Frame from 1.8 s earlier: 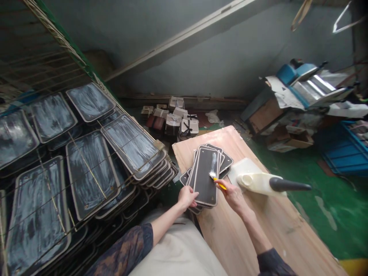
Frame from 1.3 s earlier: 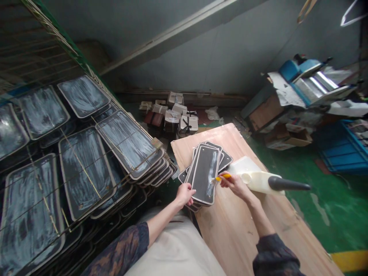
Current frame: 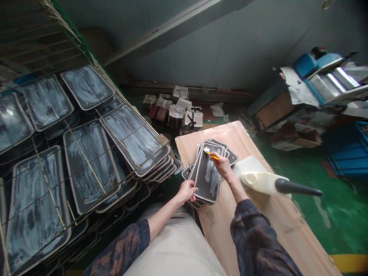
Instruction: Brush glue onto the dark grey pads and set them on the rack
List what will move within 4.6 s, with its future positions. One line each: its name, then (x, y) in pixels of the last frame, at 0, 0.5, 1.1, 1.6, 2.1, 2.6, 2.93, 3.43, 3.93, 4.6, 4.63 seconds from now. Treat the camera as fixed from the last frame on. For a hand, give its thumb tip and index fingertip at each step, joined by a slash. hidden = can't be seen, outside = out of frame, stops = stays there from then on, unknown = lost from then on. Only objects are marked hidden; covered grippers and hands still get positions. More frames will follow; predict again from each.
yellow-handled glue brush: (212, 156) (208, 196) (221, 197) (220, 190) (227, 151) (225, 152) (222, 169) (214, 173) (230, 164) (248, 180) (246, 177)
right hand: (212, 157)/(210, 156) (211, 198)/(208, 198) (225, 196)/(221, 196) (224, 186)/(222, 188) (227, 151)/(224, 151) (228, 152)/(223, 151) (222, 171)/(221, 169) (218, 174)/(215, 174) (231, 166)/(229, 164) (248, 185)/(245, 179) (246, 182)/(243, 176)

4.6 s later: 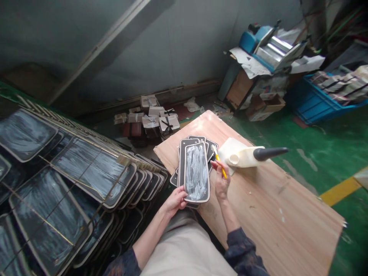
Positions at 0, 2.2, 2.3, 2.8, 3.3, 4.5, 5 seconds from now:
yellow-handled glue brush: (220, 163) (258, 169) (248, 166) (240, 160) (238, 171) (247, 174) (200, 150)
dark grey pad with pale border: (197, 172) (79, 174) stops
right hand: (220, 167)/(217, 163) (261, 171)/(259, 168) (252, 168)/(250, 166) (238, 160)/(237, 160) (239, 174)/(236, 171) (248, 171)/(251, 174) (201, 153)/(199, 150)

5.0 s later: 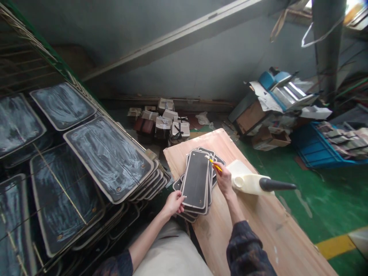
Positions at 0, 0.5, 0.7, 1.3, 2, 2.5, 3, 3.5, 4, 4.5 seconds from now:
yellow-handled glue brush: (214, 164) (207, 183) (207, 205) (207, 156) (201, 156) (192, 185) (208, 187) (205, 199) (207, 168) (210, 158)
right hand: (215, 167)/(212, 164) (209, 187)/(206, 184) (209, 208)/(206, 207) (207, 158)/(205, 156) (201, 158)/(199, 157) (195, 188)/(192, 187) (209, 191)/(207, 189) (208, 200)/(206, 199) (209, 170)/(208, 168) (209, 161)/(207, 159)

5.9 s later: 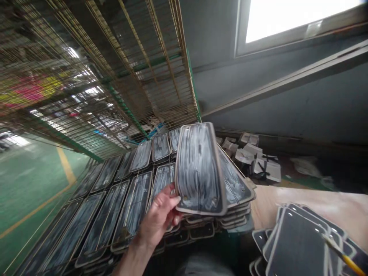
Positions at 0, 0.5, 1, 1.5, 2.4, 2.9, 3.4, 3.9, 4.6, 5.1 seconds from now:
yellow-handled glue brush: hidden hidden outside (362, 269) outside (330, 252) (315, 256) (306, 222) outside outside
dark grey pad with pale border: (198, 169) (186, 181) (190, 181) stops
dark grey pad with pale border: (299, 245) (299, 245) (299, 245) (299, 245) (303, 257) (300, 256) (299, 253) (297, 251) (300, 252) (301, 255)
left hand: (182, 198)/(184, 191) (175, 202)/(175, 201) (184, 207)/(181, 206) (241, 267)/(235, 263) outside outside/(267, 274) outside/(267, 273) outside/(270, 274) outside outside

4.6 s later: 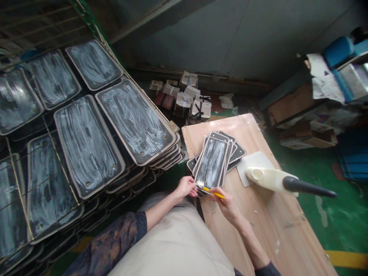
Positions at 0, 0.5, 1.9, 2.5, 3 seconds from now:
yellow-handled glue brush: (210, 191) (218, 191) (219, 164) (214, 184) (235, 171)
right hand: (214, 195)/(210, 193) (224, 192)/(221, 191) (220, 168)/(218, 167) (217, 185)/(215, 184) (236, 174)/(234, 171)

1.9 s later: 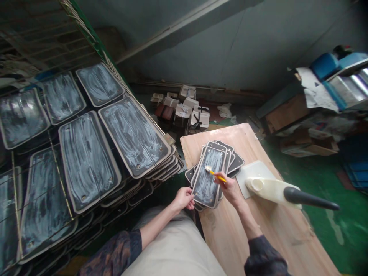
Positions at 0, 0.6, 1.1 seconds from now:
yellow-handled glue brush: (216, 175) (211, 196) (232, 182)
right hand: (217, 179)/(215, 177) (214, 197)/(212, 196) (233, 186)/(231, 182)

